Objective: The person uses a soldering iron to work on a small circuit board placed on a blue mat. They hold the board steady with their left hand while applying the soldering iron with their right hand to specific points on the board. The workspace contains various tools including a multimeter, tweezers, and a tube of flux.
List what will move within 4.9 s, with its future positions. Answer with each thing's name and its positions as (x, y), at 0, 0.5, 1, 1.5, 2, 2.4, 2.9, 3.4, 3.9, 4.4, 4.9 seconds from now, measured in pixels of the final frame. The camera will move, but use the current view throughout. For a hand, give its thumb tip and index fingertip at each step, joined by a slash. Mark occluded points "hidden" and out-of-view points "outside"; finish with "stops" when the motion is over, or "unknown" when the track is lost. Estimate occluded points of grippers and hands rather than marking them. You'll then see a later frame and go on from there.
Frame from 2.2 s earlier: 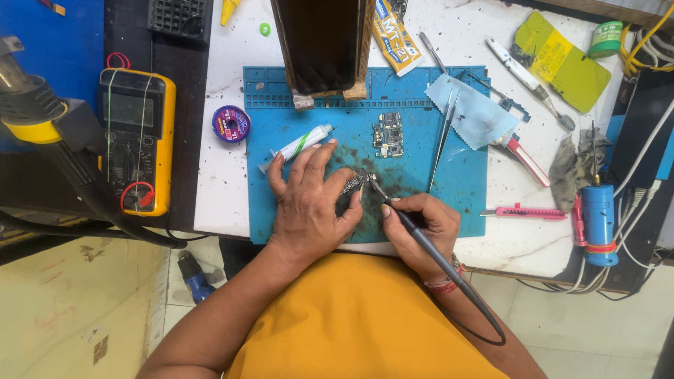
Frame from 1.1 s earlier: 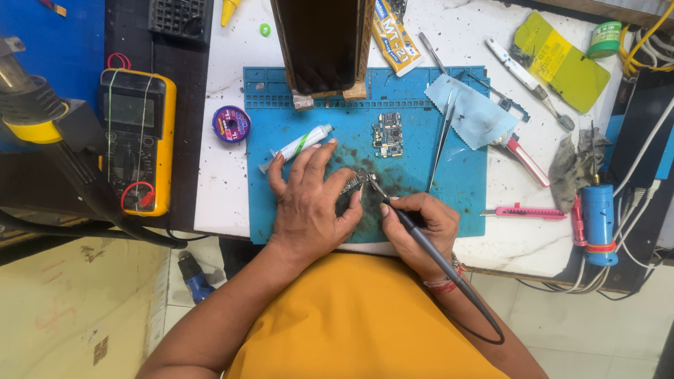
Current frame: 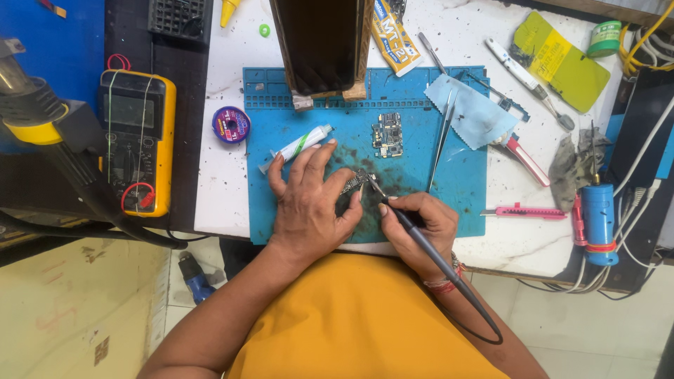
narrow dark circuit board: (355, 180) (355, 180) (355, 181) (350, 187) (346, 173) (338, 163) stops
left hand: (358, 199)/(348, 177) (358, 198)/(348, 177) (357, 198)/(349, 176) (350, 207)/(355, 177) (355, 213)/(345, 193) (350, 212)/(346, 192) stops

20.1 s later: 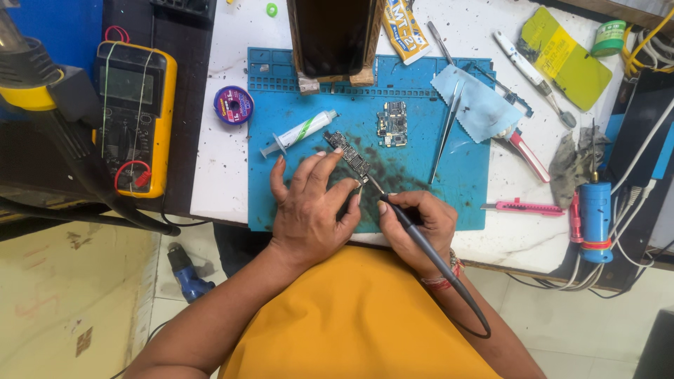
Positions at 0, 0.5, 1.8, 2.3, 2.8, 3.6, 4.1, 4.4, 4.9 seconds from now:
gray corded soldering iron: (413, 232) (412, 232) (424, 232) (434, 240) (421, 221) (406, 219) stops
narrow dark circuit board: (348, 153) (347, 152) (351, 161) (357, 171) stops
left hand: (357, 200)/(351, 185) (357, 200)/(352, 185) (345, 202)/(348, 169) (350, 187)/(346, 161) (345, 187)/(338, 166) stops
right hand: (383, 204)/(392, 199) (382, 204)/(392, 200) (394, 201)/(403, 196) (401, 206)/(409, 201) (386, 196)/(392, 188) (374, 194)/(383, 187) stops

